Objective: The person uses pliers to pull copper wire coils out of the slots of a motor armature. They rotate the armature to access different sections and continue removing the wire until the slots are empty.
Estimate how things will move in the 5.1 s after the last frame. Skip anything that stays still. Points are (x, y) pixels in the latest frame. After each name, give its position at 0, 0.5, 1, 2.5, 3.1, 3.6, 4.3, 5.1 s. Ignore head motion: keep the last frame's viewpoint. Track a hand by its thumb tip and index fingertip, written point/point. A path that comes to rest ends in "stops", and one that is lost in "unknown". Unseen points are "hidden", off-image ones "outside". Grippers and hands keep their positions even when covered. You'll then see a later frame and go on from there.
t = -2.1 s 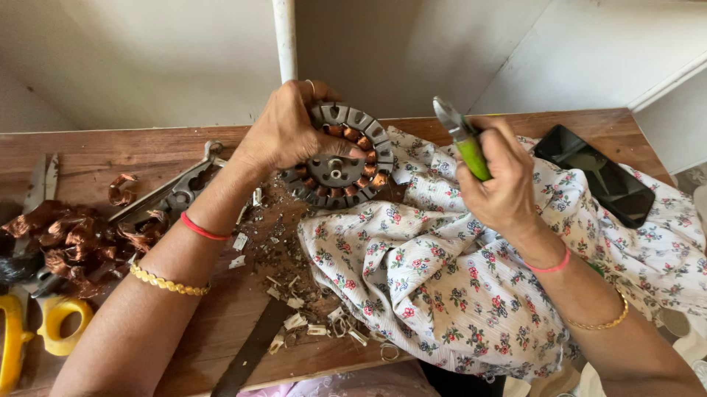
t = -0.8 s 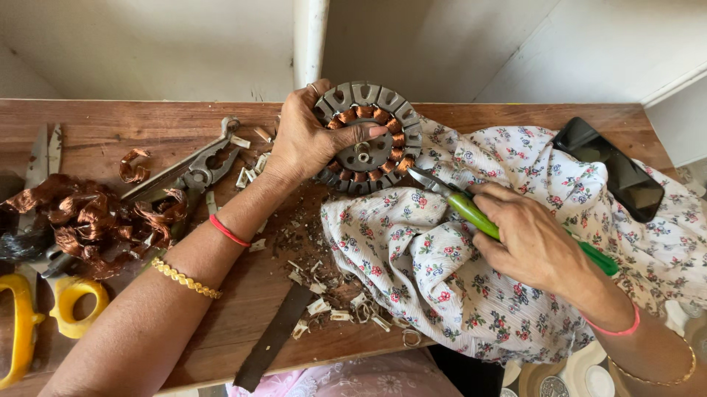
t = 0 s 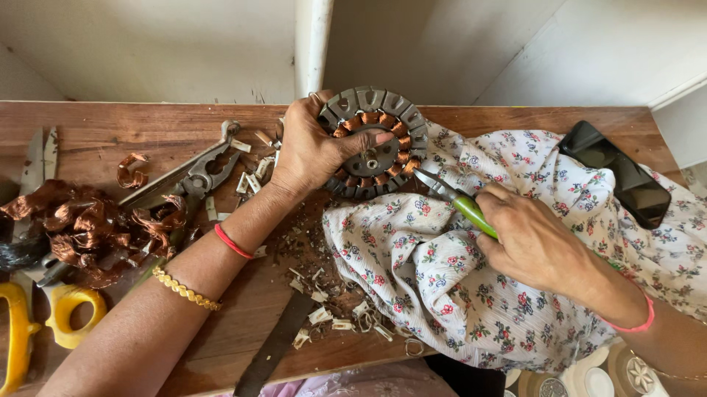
green-handled cutting pliers: (461, 201) (463, 196) (464, 196) (464, 205) (461, 195) (462, 192) (458, 185) (465, 193)
left hand: (383, 139)/(367, 110) (385, 136)/(369, 109) (378, 134)/(362, 109) (382, 138)/(366, 104) (385, 136)/(358, 111) (388, 139)/(356, 119) (380, 131)/(348, 105) (373, 137)/(363, 112)
right hand: (480, 237)/(490, 221) (481, 227)/(486, 207) (470, 226)/(481, 214) (467, 236)/(490, 226) (457, 226)/(492, 220) (453, 229)/(489, 218) (454, 210)/(476, 190) (460, 223)/(470, 205)

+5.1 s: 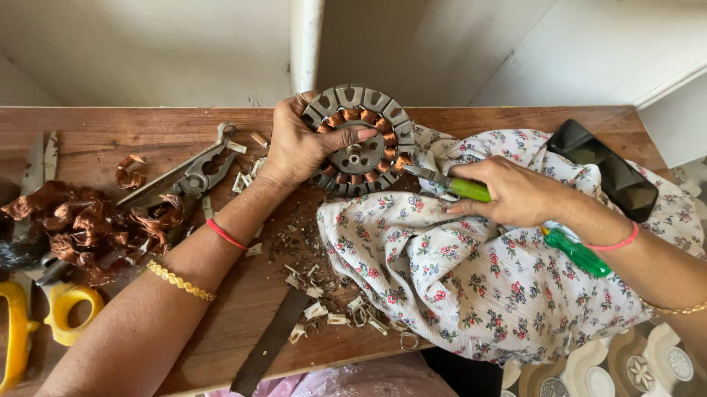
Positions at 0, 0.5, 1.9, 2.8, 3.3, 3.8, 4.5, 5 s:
green-handled cutting pliers: (455, 185) (458, 194) (460, 180) (450, 144) (501, 192) (501, 192) (501, 192) (435, 175)
left hand: (364, 132)/(355, 109) (367, 131)/(356, 109) (375, 131)/(358, 106) (361, 135)/(349, 106) (363, 125)/(344, 98) (368, 133)/(350, 96) (384, 138)/(407, 125) (385, 135)/(411, 120)
right hand: (451, 214)/(460, 197) (482, 221)/(483, 206) (484, 213)/(490, 204) (462, 175)/(472, 167) (407, 182)/(411, 150) (403, 175)/(402, 153) (405, 168)/(415, 158) (437, 204)/(454, 169)

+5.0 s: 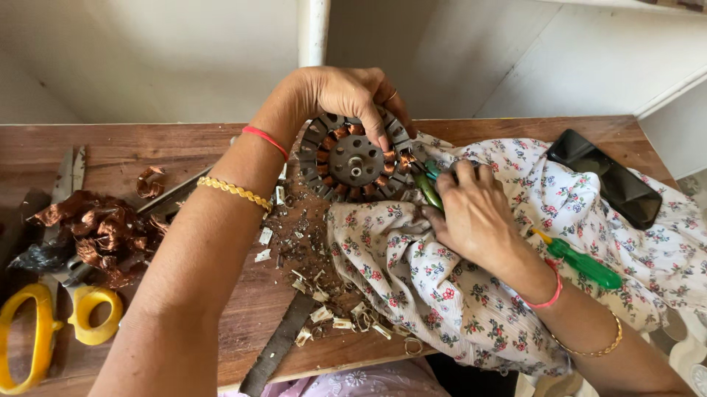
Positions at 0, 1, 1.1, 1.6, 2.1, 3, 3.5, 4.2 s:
green-handled cutting pliers: (431, 187) (461, 146) (472, 135) (468, 185) (465, 186) (461, 182) (461, 177) (462, 172)
right hand: (434, 216)/(450, 181) (474, 190)/(465, 172) (482, 181)/(480, 169) (501, 218)/(480, 186) (508, 224)/(496, 193) (499, 214)/(500, 201) (507, 204)/(504, 184) (470, 200)/(482, 175)

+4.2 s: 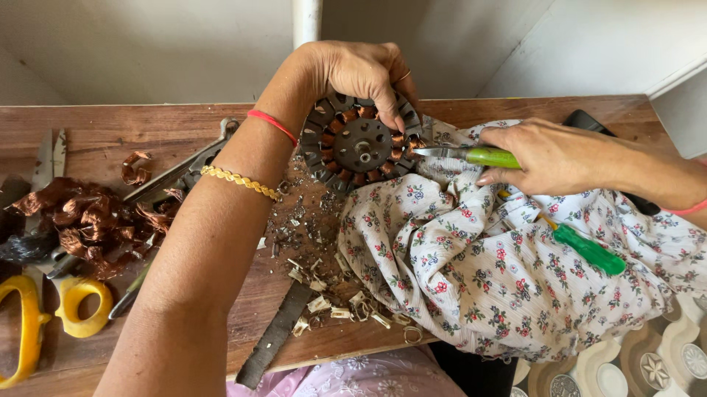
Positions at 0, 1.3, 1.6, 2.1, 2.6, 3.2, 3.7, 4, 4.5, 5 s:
green-handled cutting pliers: (471, 156) (471, 166) (467, 169) (470, 169) (472, 165) (472, 163) (470, 163) (471, 163) (473, 166) (467, 172)
right hand: (479, 185)/(491, 159) (465, 193)/(478, 180) (462, 193)/(479, 179) (505, 196)/(495, 180) (505, 192)/(476, 168) (483, 181)/(490, 147) (457, 214)/(490, 180) (463, 216)/(486, 175) (460, 216)/(486, 179) (486, 201)/(499, 167)

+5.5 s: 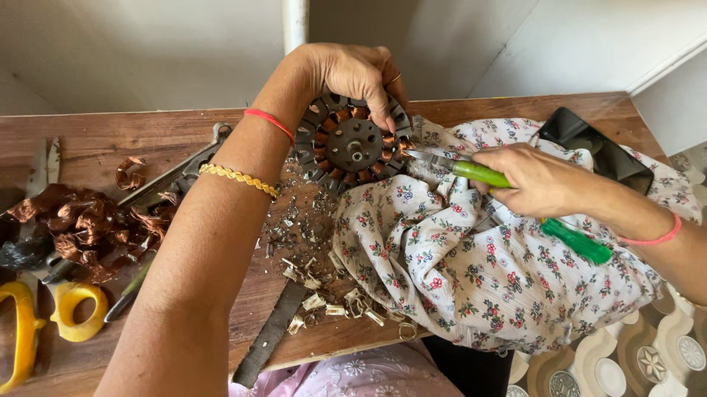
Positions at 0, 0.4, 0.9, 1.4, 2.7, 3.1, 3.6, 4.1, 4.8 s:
left hand: (384, 131)/(402, 116) (385, 131)/(402, 114) (386, 132)/(403, 116) (388, 133)/(405, 114) (391, 137)/(408, 124) (394, 133)/(407, 118) (392, 135)/(407, 116) (395, 133)/(410, 119) (399, 132)/(414, 116)
right hand: (495, 194)/(485, 186) (500, 189)/(478, 177) (492, 186)/(481, 177) (456, 189)/(455, 159) (470, 192)/(478, 161) (511, 200)/(503, 186) (502, 200)/(495, 187) (492, 201)/(492, 197) (498, 185)/(494, 155)

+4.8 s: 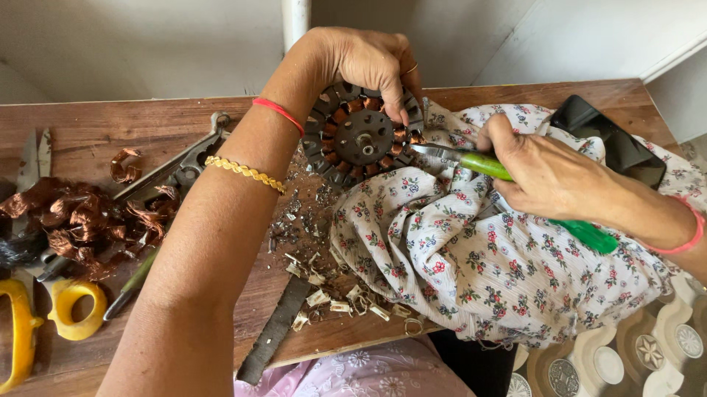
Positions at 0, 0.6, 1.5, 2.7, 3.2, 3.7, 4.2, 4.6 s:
left hand: (398, 122)/(412, 105) (397, 125)/(417, 112) (380, 113)/(405, 98) (378, 116)/(403, 104) (380, 117)/(404, 104) stops
right hand: (498, 175)/(494, 145) (455, 203)/(474, 170) (500, 174)/(491, 166) (494, 172)/(481, 165) (478, 165)/(486, 136) (464, 201)/(484, 168) (458, 194)/(468, 161) (492, 186)/(492, 150)

